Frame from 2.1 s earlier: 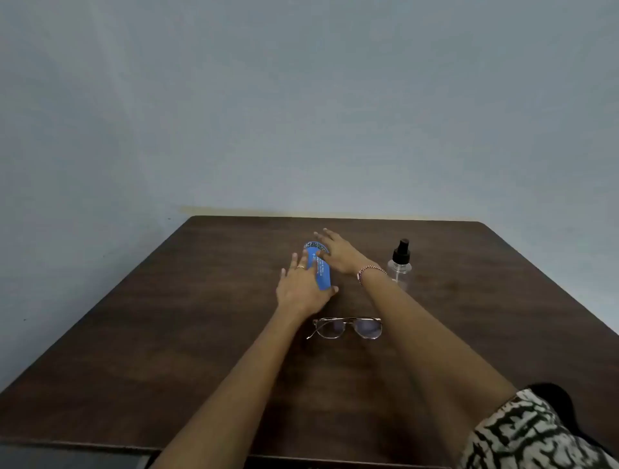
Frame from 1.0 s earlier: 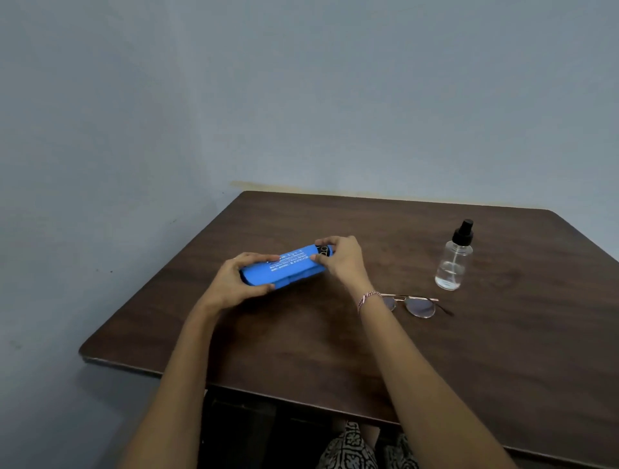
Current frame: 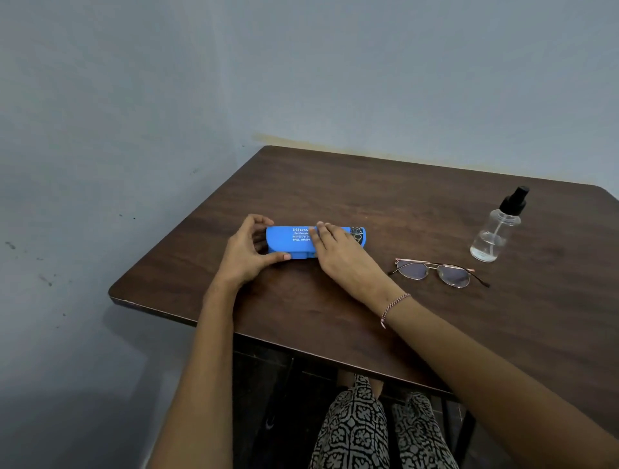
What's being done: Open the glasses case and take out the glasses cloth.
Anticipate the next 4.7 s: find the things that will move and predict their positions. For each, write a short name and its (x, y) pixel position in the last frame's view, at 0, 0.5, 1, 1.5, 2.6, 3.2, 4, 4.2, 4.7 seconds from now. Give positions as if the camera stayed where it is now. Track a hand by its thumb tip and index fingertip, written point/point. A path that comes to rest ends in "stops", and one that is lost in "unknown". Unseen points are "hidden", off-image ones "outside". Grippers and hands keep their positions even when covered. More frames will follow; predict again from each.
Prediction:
blue glasses case: (311, 241) (314, 240) (316, 235) (317, 238) (319, 225) stops
yellow cleaning cloth: hidden (316, 245) (316, 245) (316, 245) (323, 232) (327, 225) (341, 232) (335, 240) (335, 255)
left hand: (290, 259)/(272, 226) (292, 264)/(271, 215) (289, 262)/(256, 198) (276, 225)/(275, 229) (279, 231)/(286, 230) (295, 219)/(295, 217) (323, 244)/(310, 227) (329, 249)/(314, 230) (327, 239)/(314, 230)
right hand: (335, 264)/(323, 233) (317, 215)/(317, 205) (320, 214)/(322, 209) (346, 234)/(353, 236) (368, 228)/(360, 224) (358, 213)/(360, 214) (354, 202)/(369, 193) (341, 222)/(342, 203) (363, 230)/(367, 231)

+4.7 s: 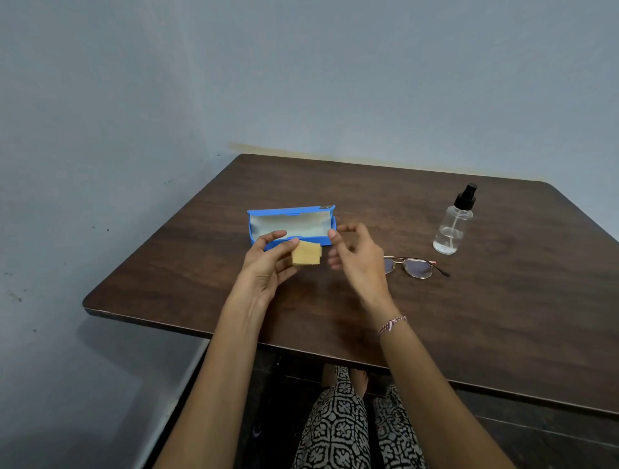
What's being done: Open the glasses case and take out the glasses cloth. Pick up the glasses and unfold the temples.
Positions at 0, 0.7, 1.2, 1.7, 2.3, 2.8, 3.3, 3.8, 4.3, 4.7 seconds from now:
yellow cleaning cloth: (307, 253) (298, 264) (303, 269) stops
left hand: (298, 239)/(287, 231) (297, 264)/(295, 252) (305, 242)/(305, 237) (374, 246)/(375, 249) (376, 250)/(381, 250) (376, 263)/(384, 263) (369, 246)/(378, 240) (359, 245)/(360, 241) (362, 245)/(358, 247) (356, 235)/(351, 244)
right hand: (332, 229)/(336, 230) (302, 265)/(306, 245) (338, 256)/(335, 250) (442, 255)/(437, 250) (435, 266)/(430, 262) (435, 271)/(430, 267) (437, 270)/(436, 265) (434, 262)/(434, 258) (433, 255)/(430, 250) (439, 250)/(432, 251)

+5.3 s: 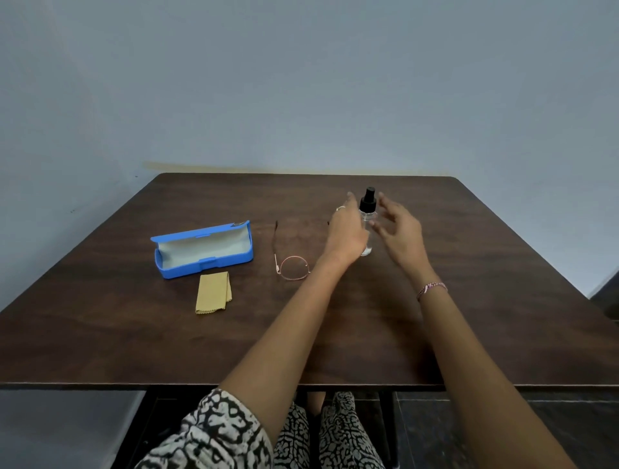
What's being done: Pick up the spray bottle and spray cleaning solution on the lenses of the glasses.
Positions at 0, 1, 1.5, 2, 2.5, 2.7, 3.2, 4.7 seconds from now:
metal-framed glasses: (302, 266) (302, 266) (313, 264) (327, 262) (343, 217) (344, 213) (339, 213) (354, 211)
clear spray bottle with black nozzle: (368, 222) (391, 222) (401, 222) (399, 224) (376, 237) (364, 240) (356, 247) (356, 250)
left hand: (357, 223)/(352, 194) (386, 219)/(368, 190) (283, 253)/(266, 248) (298, 260)/(295, 262) (318, 208)/(319, 205) (320, 207)/(320, 203) (317, 205)/(317, 200) (322, 215)/(321, 217)
right hand: (372, 223)/(382, 195) (388, 208)/(399, 177) (401, 209)/(419, 173) (382, 208)/(412, 171) (353, 230)/(364, 187) (350, 240)/(348, 197) (338, 243)/(338, 202) (336, 245)/(337, 208)

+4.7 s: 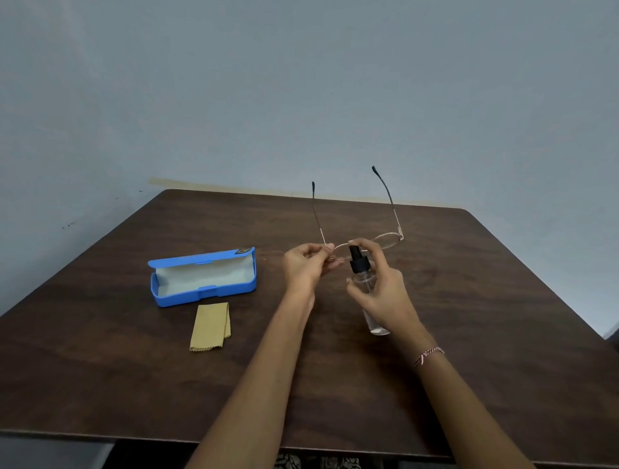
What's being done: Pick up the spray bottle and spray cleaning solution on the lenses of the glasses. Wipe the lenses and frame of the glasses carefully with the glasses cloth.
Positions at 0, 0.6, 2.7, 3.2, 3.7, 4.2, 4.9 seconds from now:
yellow cleaning cloth: (210, 326) (210, 326) (204, 327) (336, 239) (313, 248) (322, 242) (311, 231)
metal-framed glasses: (366, 245) (363, 245) hidden (336, 255) (333, 242) (335, 237) (323, 224)
clear spray bottle with black nozzle: (368, 289) (392, 280) (413, 264) stops
right hand: (347, 282)/(350, 243) (374, 266)/(385, 232) (209, 315)/(211, 313) (340, 241)/(337, 232) (316, 249)/(314, 239) (327, 248)/(323, 241) (319, 245)/(314, 230)

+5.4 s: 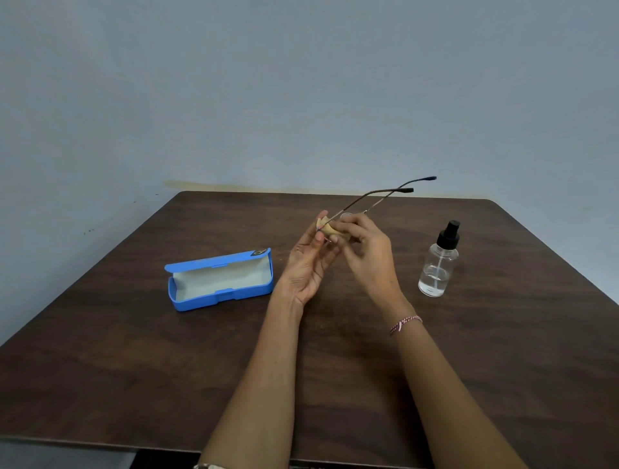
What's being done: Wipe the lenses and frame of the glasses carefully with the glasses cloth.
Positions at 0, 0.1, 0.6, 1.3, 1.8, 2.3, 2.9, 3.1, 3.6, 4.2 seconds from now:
metal-framed glasses: (339, 222) (343, 224) (351, 226) (341, 223) (344, 222) (344, 226) (341, 224) (331, 217) (342, 225) (342, 227)
left hand: (331, 232)/(334, 214) (332, 233)/(338, 216) (336, 238)/(348, 230) (332, 234)/(334, 214) (333, 234)/(336, 214) (333, 236)/(341, 217) (334, 233)/(337, 215) (324, 229)/(327, 209) (335, 235)/(341, 215) (333, 235)/(338, 214)
right hand: (334, 235)/(328, 223) (340, 233)/(334, 222) (357, 236)/(339, 216) (332, 235)/(328, 224) (335, 235)/(329, 218) (340, 234)/(331, 217) (343, 234)/(331, 217) (341, 238)/(329, 221) (347, 234)/(339, 219) (339, 231)/(333, 213)

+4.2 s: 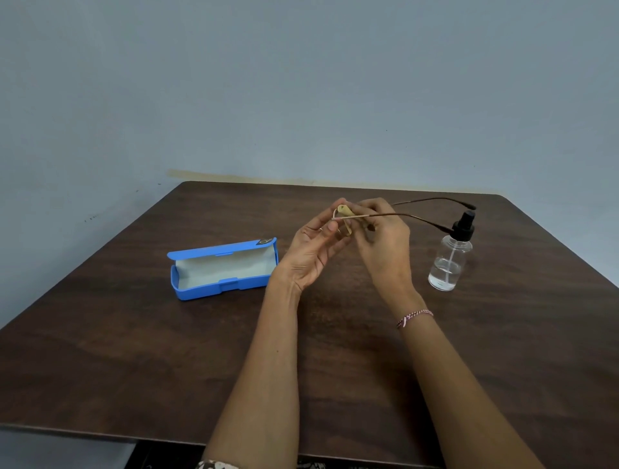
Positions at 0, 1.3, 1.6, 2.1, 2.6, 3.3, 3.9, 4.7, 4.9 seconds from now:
yellow cleaning cloth: (344, 214) (339, 215) (342, 216) (346, 212) (348, 209) (350, 215) (349, 213) (359, 205) (347, 211)
metal-framed glasses: (352, 215) (334, 202) (344, 205) (355, 218) (355, 212) (351, 207) (352, 209) (360, 200) (347, 206)
left hand: (344, 223)/(348, 202) (318, 208)/(320, 193) (334, 212)/(337, 195) (349, 225)/(355, 206) (348, 222)/(352, 199) (342, 217)/(346, 197) (345, 218)/(348, 201) (343, 216)/(344, 212) (349, 221)/(350, 213)
right hand: (349, 219)/(343, 201) (349, 226)/(340, 207) (351, 224)/(343, 208) (365, 222)/(344, 199) (358, 219)/(348, 196) (355, 221)/(347, 206) (356, 222)/(346, 204) (364, 213)/(359, 198) (354, 219)/(349, 203)

